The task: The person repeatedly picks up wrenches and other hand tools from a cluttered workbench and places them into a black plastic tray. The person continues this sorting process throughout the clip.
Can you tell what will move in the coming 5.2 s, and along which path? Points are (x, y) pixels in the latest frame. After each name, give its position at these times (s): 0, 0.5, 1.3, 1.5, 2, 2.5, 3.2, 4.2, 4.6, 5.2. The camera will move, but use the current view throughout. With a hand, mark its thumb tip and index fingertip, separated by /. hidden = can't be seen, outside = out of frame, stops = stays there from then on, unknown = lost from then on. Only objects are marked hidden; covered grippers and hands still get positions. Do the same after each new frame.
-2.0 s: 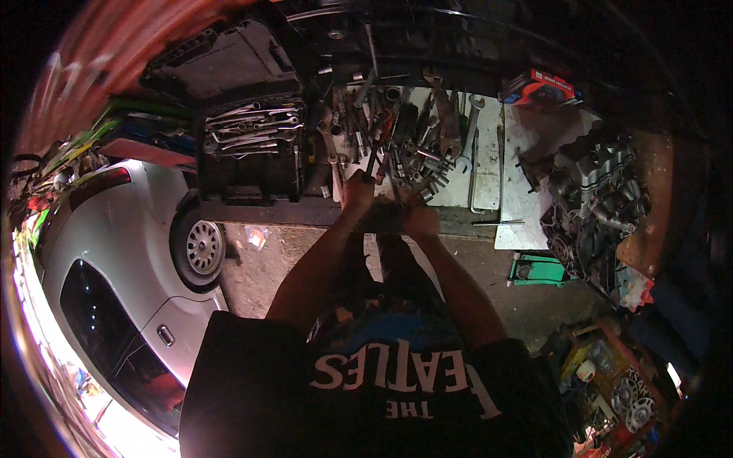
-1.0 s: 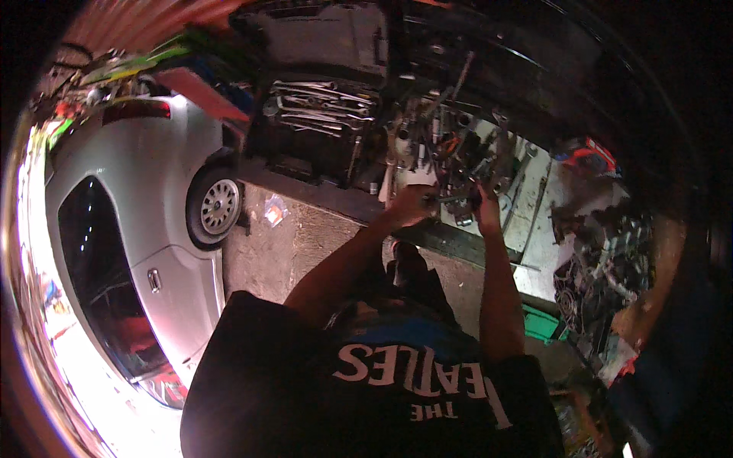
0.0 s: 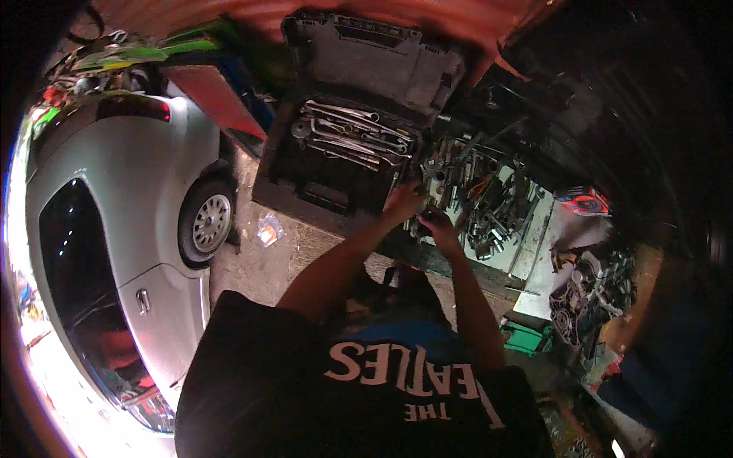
small chrome combination wrench: hidden hidden hidden (409, 154) (406, 135) (398, 126) (376, 129) hidden hidden hidden
left hand: (423, 192)/(419, 184) (408, 178)/(404, 174) (412, 171)/(411, 166) (412, 172)/(411, 167) (407, 161)/(412, 156) (405, 143)/(410, 138) (382, 146)/(385, 141) (401, 168)/(405, 160) (405, 185)/(402, 177) (402, 183)/(395, 178)
right hand: (417, 222)/(416, 213) (405, 213)/(409, 205) (413, 220)/(418, 218) (415, 221)/(419, 218) (406, 177)/(415, 166) (407, 186)/(420, 171) (400, 192)/(409, 172) (398, 192)/(407, 178) (430, 221)/(434, 209) (470, 220)/(473, 201)

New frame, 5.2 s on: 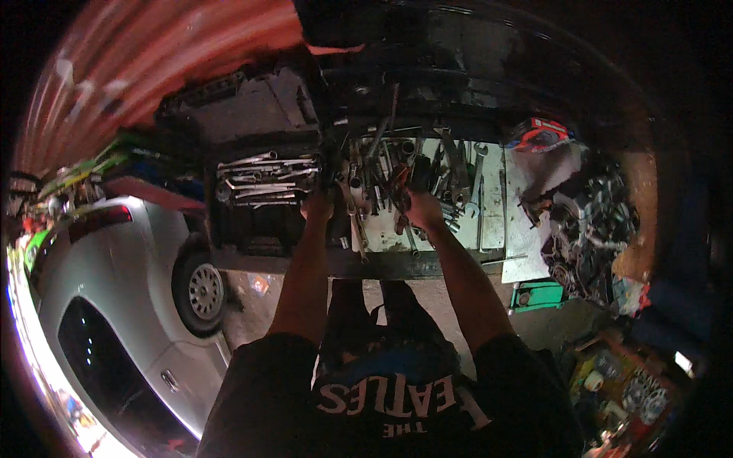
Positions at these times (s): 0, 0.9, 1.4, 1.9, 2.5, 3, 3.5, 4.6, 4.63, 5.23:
long rusty wrench: (356, 220) (356, 220) (356, 220) (354, 228) (370, 221) (377, 209) (279, 204) (190, 197) (189, 198) (202, 191)
left hand: (328, 202)/(321, 200) (328, 200)/(322, 200) (331, 197)/(325, 201) (333, 196)/(322, 202) (325, 197)/(320, 200) (334, 192)/(330, 193) (319, 195)/(319, 189) (233, 193)/(235, 195) stops
right hand: (407, 209)/(403, 188) (398, 180)/(403, 167) (431, 171)/(444, 169) (348, 237)/(362, 228) (372, 230)/(371, 216) (403, 203)/(399, 200) (327, 201)/(328, 188) (290, 209)/(294, 202) (292, 211)/(296, 203) (309, 205)/(313, 199)

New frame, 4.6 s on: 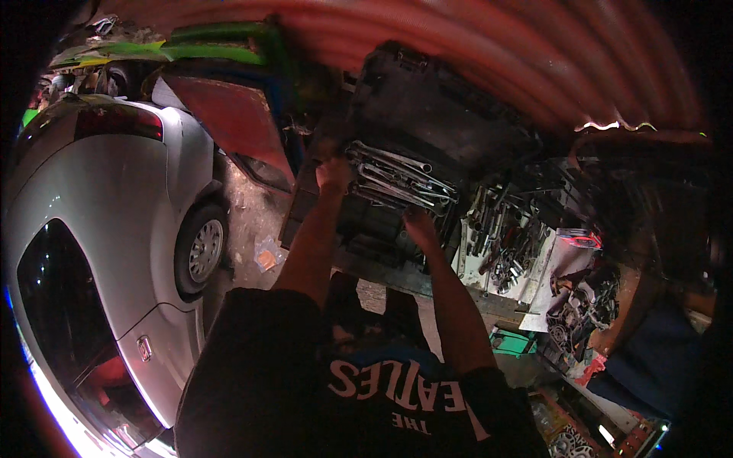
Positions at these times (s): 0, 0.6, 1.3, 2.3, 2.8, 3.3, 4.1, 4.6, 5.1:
short chrome socket tool: hidden hidden hidden (505, 252) (512, 266) (498, 254) (422, 211) (360, 190) (331, 192)
left hand: (344, 169)/(343, 172) (347, 173)/(340, 169) (428, 222)/(419, 217) (426, 222)/(418, 218) (423, 216)/(411, 209) (491, 241)/(490, 227) (420, 215)/(416, 210) (376, 199)/(377, 184) (342, 201)/(334, 187)
right hand: (404, 217)/(407, 211) (419, 217)/(421, 212) (491, 268)/(490, 263) (501, 260)/(503, 249) (509, 273)/(507, 266) (505, 253)/(500, 256) (431, 207)/(429, 211) (424, 200)/(422, 190) (436, 232)/(439, 223)

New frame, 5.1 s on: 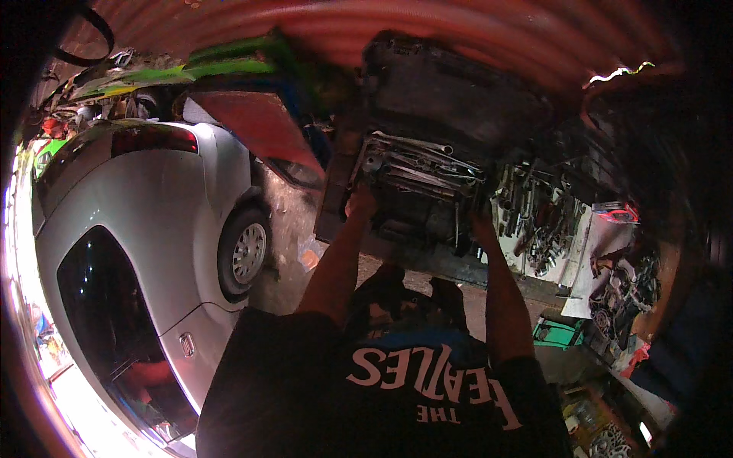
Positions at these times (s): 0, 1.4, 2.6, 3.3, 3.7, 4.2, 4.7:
large flat rusty wrench: (493, 225) (493, 225) (493, 225) (493, 225) (493, 225) (515, 226) (544, 234)
left hand: (370, 196)/(361, 184) (359, 209)/(348, 203) (357, 207)/(350, 204) (365, 195)/(361, 194) (455, 211)/(453, 203) (485, 223)/(477, 210) (494, 224)/(484, 204)
right hand: (465, 219)/(468, 210) (458, 225)/(460, 219) (461, 219)/(461, 219) (468, 236)/(470, 236) (497, 255)/(496, 254) (517, 269)/(516, 260) (521, 274)/(520, 265)

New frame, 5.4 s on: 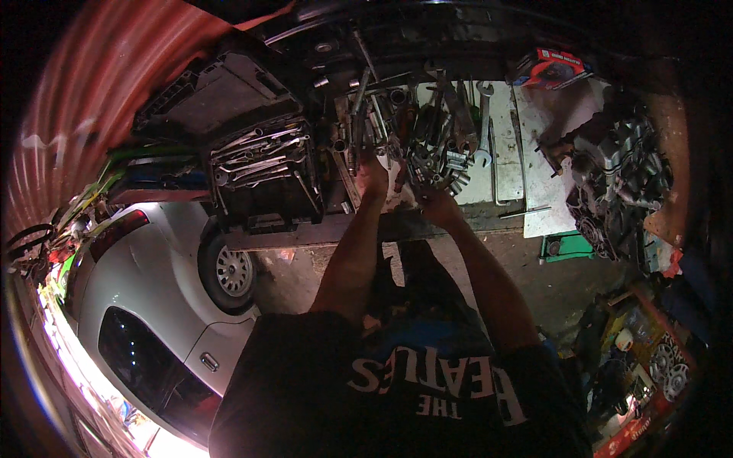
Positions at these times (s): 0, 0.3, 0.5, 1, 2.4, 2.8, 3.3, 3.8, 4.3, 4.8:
steel extension bar: (371, 152) (359, 156) (372, 152) (363, 151) (306, 173) (232, 194) (239, 182) (228, 180) hidden hidden
left hand: (376, 159)/(373, 145) (366, 157)/(364, 150) (374, 153)/(371, 151) (374, 157)/(370, 147) (310, 173)/(311, 162) (236, 187)/(238, 188) (246, 184)/(247, 187) (235, 180)/(234, 180) (295, 149)/(294, 143) (371, 160)/(373, 147)
right hand: (425, 200)/(421, 193) (422, 209)/(414, 194) (425, 211)/(417, 193) (425, 208)/(423, 196) (326, 177)/(319, 169) (288, 187)/(288, 174) (313, 185)/(324, 178) (297, 177)/(302, 167) (313, 173)/(317, 160) (389, 166)/(389, 159)

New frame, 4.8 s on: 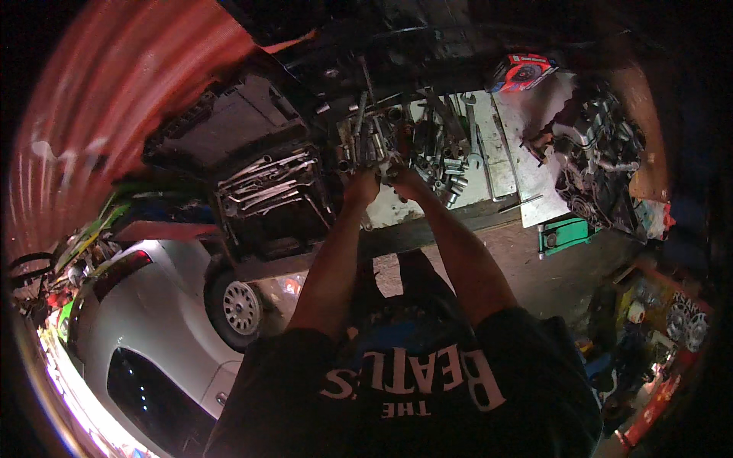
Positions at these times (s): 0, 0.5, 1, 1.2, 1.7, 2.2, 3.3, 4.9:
chrome socket extension: (379, 144) (379, 144) (383, 137) (377, 141) (381, 143) (387, 142) (280, 205) hidden
left hand: (377, 179)/(377, 167) (390, 172)/(387, 164) (388, 157)/(387, 147) (380, 156)/(376, 145) (382, 160)/(374, 150) (387, 158)/(385, 150) (289, 209)/(287, 199) (254, 212)/(246, 212)
right hand: (391, 184)/(390, 178) (399, 173)/(398, 170) (396, 157)/(396, 153) (393, 157)/(394, 154) (401, 160)/(398, 153) (415, 160)/(407, 153) (306, 183)/(308, 179) (317, 179)/(316, 175)

